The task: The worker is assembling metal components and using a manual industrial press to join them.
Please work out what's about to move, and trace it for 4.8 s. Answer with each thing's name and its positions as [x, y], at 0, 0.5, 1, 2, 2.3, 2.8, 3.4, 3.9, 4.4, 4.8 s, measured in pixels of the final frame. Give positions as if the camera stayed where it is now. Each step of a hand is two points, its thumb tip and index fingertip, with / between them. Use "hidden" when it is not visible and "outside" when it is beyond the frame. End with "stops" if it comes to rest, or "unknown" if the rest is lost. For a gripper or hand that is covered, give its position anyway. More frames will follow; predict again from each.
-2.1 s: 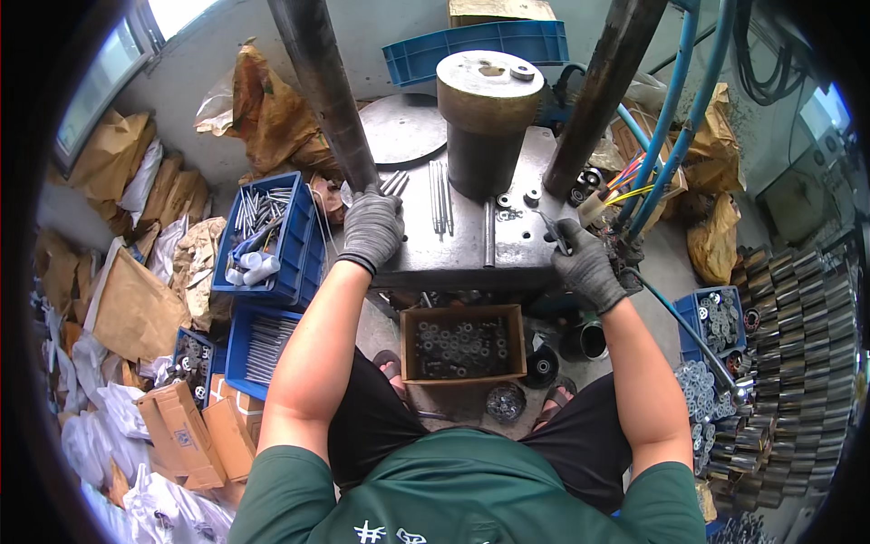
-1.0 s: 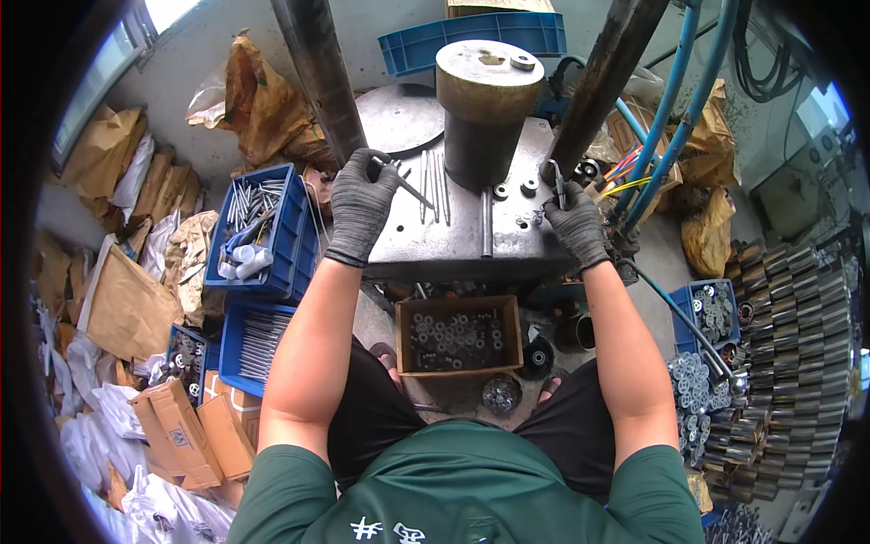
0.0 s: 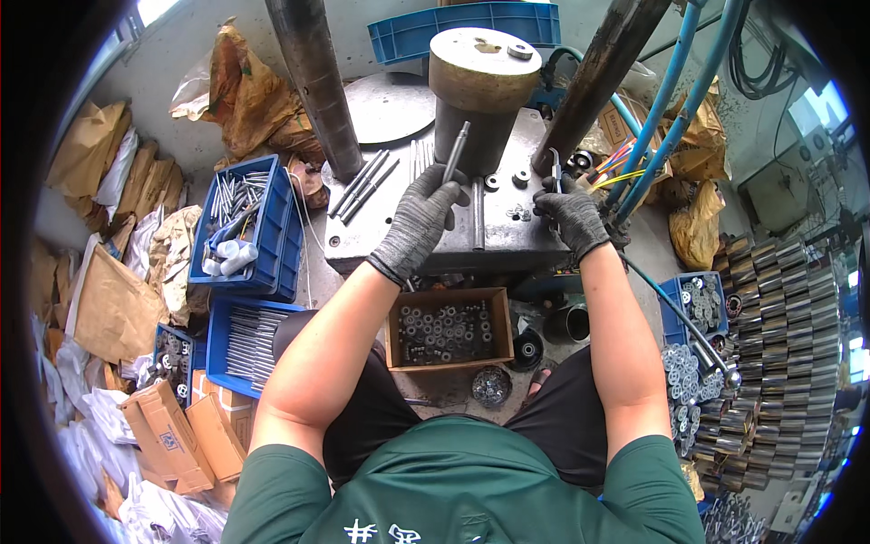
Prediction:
bent-nose circlip pliers: [556, 174] [545, 201] [549, 215] [541, 244] [538, 239] [538, 240] [552, 232] [578, 233] [561, 254] [531, 267]
slim stepped steel shaft: [454, 158] [497, 197] [485, 187] [468, 187] [474, 197] [475, 196] [488, 193] [515, 216] [507, 237] [516, 238]
left hand: [455, 183]/[463, 181] [513, 213]/[514, 211] [497, 214]/[497, 216] [485, 210]/[485, 218] [493, 215]/[493, 216] [493, 215]/[496, 222] [485, 208]/[498, 205] [490, 227]/[497, 219] [479, 238]/[496, 225] [483, 246]/[505, 228]
right hand: [537, 198]/[542, 182] [526, 219]/[530, 199] [526, 225]/[532, 212] [554, 270]/[551, 232] [565, 262]/[551, 231] [564, 257]/[551, 230] [567, 254]/[560, 224] [580, 254]/[576, 223] [571, 283]/[559, 252] [541, 295]/[523, 258]

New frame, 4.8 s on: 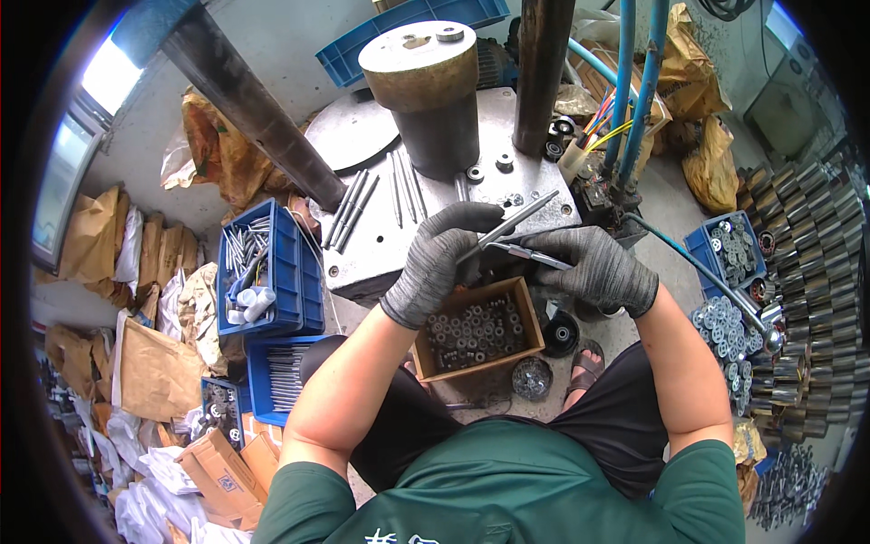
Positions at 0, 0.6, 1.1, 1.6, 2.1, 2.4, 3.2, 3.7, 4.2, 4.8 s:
bent-nose circlip pliers: [527, 254] [524, 257] [542, 234] [552, 221] [541, 232] [545, 225] [556, 203] [547, 205] [533, 188] [516, 217]
slim stepped steel shaft: [507, 227] [505, 227] [471, 199] [454, 169] [455, 174] [450, 192] [510, 206] [505, 204] [455, 189] [438, 202]
left hand: [471, 244]/[492, 220] [466, 248]/[493, 218] [444, 212]/[474, 189] [432, 199]/[456, 174] [443, 202]/[466, 180] [461, 217]/[473, 188] [521, 237]/[516, 229] [511, 231]/[513, 224] [479, 212]/[476, 203] [462, 207]/[464, 206]
right hand: [544, 283]/[518, 247] [539, 285]/[519, 249] [552, 266]/[540, 236] [569, 229]/[554, 208] [549, 233]/[544, 218] [549, 232]/[552, 226] [532, 232]/[535, 223] [524, 233]/[526, 224] [532, 207]/[539, 193] [557, 238]/[523, 198]

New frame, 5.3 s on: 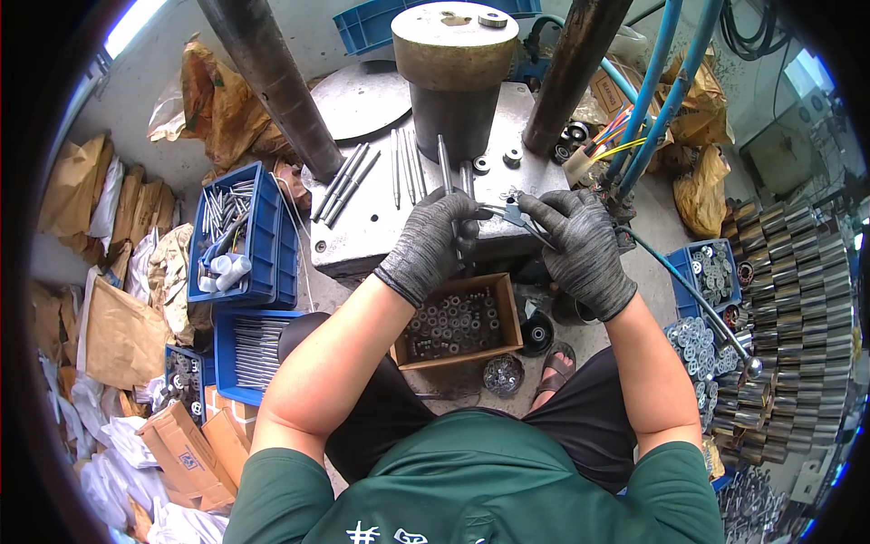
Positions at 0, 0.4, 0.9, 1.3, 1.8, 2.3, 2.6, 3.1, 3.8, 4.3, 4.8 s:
bent-nose circlip pliers: [517, 216] [532, 213] [565, 208] [558, 236] [538, 250] [533, 245] [555, 207] [568, 196] [535, 226] [557, 205] [568, 196]
slim stepped steel shaft: [449, 190] [460, 177] [489, 196] [502, 225] [497, 239] [468, 222] [377, 166] [363, 172] [356, 190] stops
slim stepped steel shaft: [396, 170] [396, 170] [396, 170] [396, 170] [396, 170] [396, 170] [396, 170] [396, 170] [394, 208] [379, 184] [504, 190]
left hand: [469, 202]/[465, 200] [471, 200]/[477, 191] [471, 211]/[483, 188] [479, 231]/[492, 217] [487, 232]/[504, 231] [465, 206]/[493, 209] [375, 185]/[377, 161] [374, 186]/[371, 170] [409, 262]/[407, 239] [387, 177]/[376, 168] [505, 218]/[507, 216]
right hand: [554, 237]/[525, 202] [556, 229]/[535, 199] [566, 230]/[561, 195] [566, 266]/[550, 231] [559, 280]/[533, 240] [542, 282]/[516, 249] [551, 239]/[542, 221] [559, 219]/[559, 198] [538, 234]/[541, 217] [547, 221]/[553, 215] [535, 219]/[540, 208]

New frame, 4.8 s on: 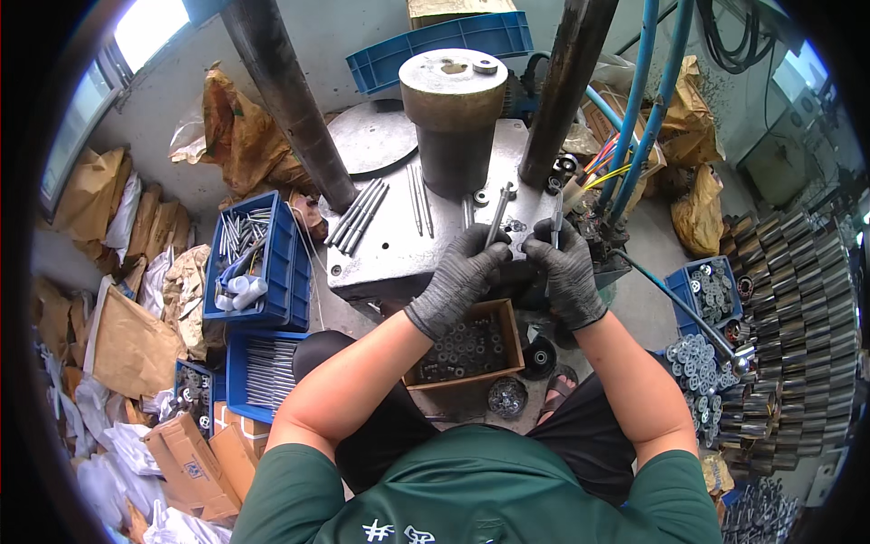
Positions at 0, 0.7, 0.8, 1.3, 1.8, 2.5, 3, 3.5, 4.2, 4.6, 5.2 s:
bent-nose circlip pliers: [557, 222] [575, 224] [579, 223] [608, 221] [653, 229] [652, 245] [649, 243] [644, 235] [555, 263] [526, 255] [522, 258]
slim stepped steel shaft: [498, 218] [472, 203] [475, 201] [508, 227] [461, 347] hidden hidden [460, 339] [459, 249] [461, 244] [466, 248]
left hand: [501, 243]/[503, 242] [483, 221]/[490, 221] [481, 220]/[487, 217] [501, 242]/[496, 236] [439, 353]/[440, 346] [430, 339]/[430, 335] [431, 344]/[434, 340] [434, 344]/[436, 340] [477, 246]/[483, 247] [482, 245]/[481, 242] [484, 247]/[483, 246]
right hand: [528, 244]/[533, 234] [555, 227]/[551, 222] [560, 224]/[555, 220] [592, 220]/[586, 219] [649, 236]/[630, 222] [654, 264]/[622, 241] [655, 264]/[618, 243] [621, 266]/[619, 223] [560, 296]/[556, 242] [559, 272]/[535, 244] [550, 278]/[529, 248]

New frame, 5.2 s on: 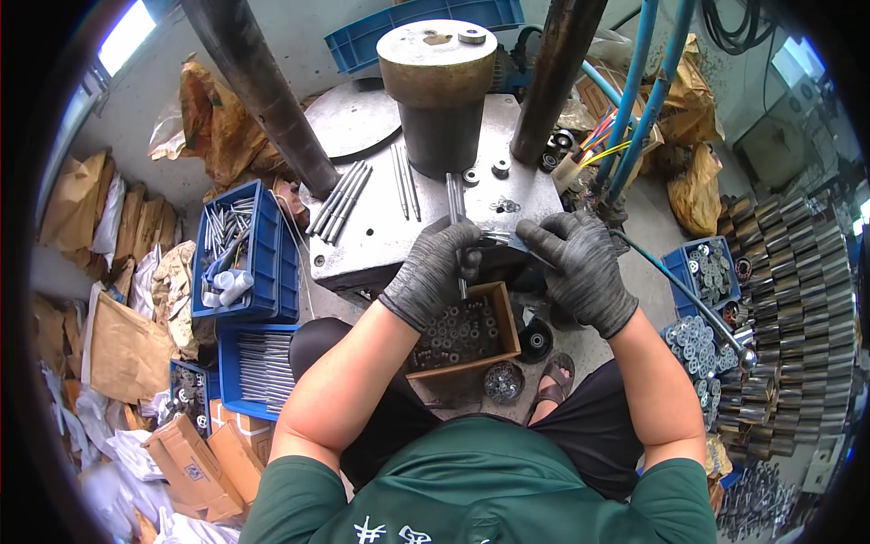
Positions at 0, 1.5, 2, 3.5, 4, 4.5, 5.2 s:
bent-nose circlip pliers: [517, 242] [568, 228] [535, 265] [513, 257] [478, 221] [482, 239] [526, 220]
slim stepped steel shaft: [455, 234] [487, 227] [510, 242] [452, 189] [415, 184] [407, 191] [442, 200]
left hand: [476, 231]/[474, 229] [475, 246]/[482, 222] [492, 259]/[502, 238] [429, 209]/[454, 186] [407, 198]/[428, 177] [404, 204]/[428, 181] [430, 217]/[463, 191]
right hand: [547, 263]/[524, 232] [571, 254]/[564, 217] [549, 293]/[529, 259] [523, 279]/[509, 248] [489, 236]/[485, 211] [499, 247]/[490, 225] [511, 234]/[518, 225]

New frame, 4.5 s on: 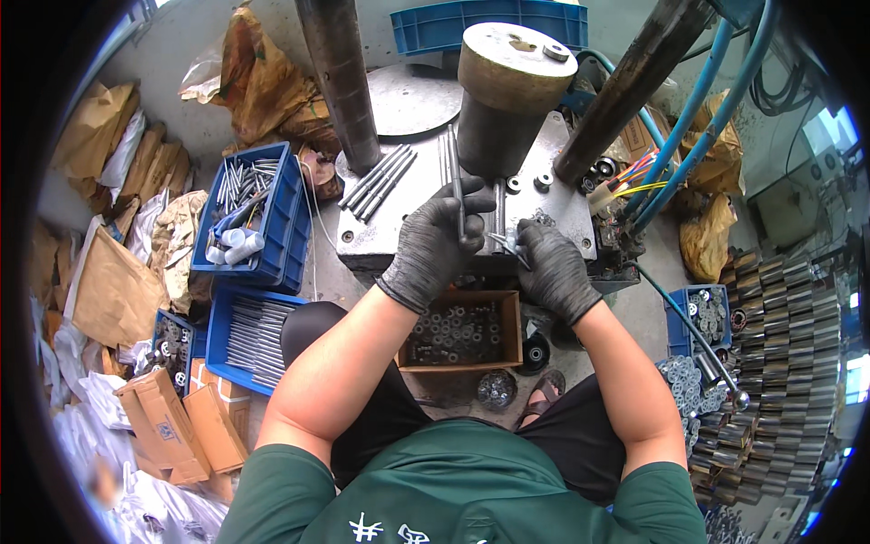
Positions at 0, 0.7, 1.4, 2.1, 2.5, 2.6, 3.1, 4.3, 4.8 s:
bent-nose circlip pliers: [513, 246] [562, 237] [582, 245] [551, 236] [538, 248] [538, 249] [581, 234] [566, 276] [560, 271]
slim stepped steel shaft: [457, 185] [493, 201] [530, 225] [477, 198] [475, 198] [476, 200] [513, 207] [535, 256] [522, 256]
left hand: [454, 197]/[478, 179] [482, 215]/[512, 197] [538, 260]/[538, 260] [502, 225]/[503, 228] [500, 227]/[495, 227] [500, 227]/[494, 228] [498, 220]/[509, 203] [527, 253]/[533, 254] [517, 244]/[536, 253]
right hand: [528, 257]/[524, 234] [545, 248]/[553, 240] [548, 264]/[554, 252] [565, 280]/[560, 229] [567, 269]/[554, 238] [567, 268]/[553, 239] [581, 259]/[580, 228] [578, 304]/[564, 267] [569, 303]/[557, 260]

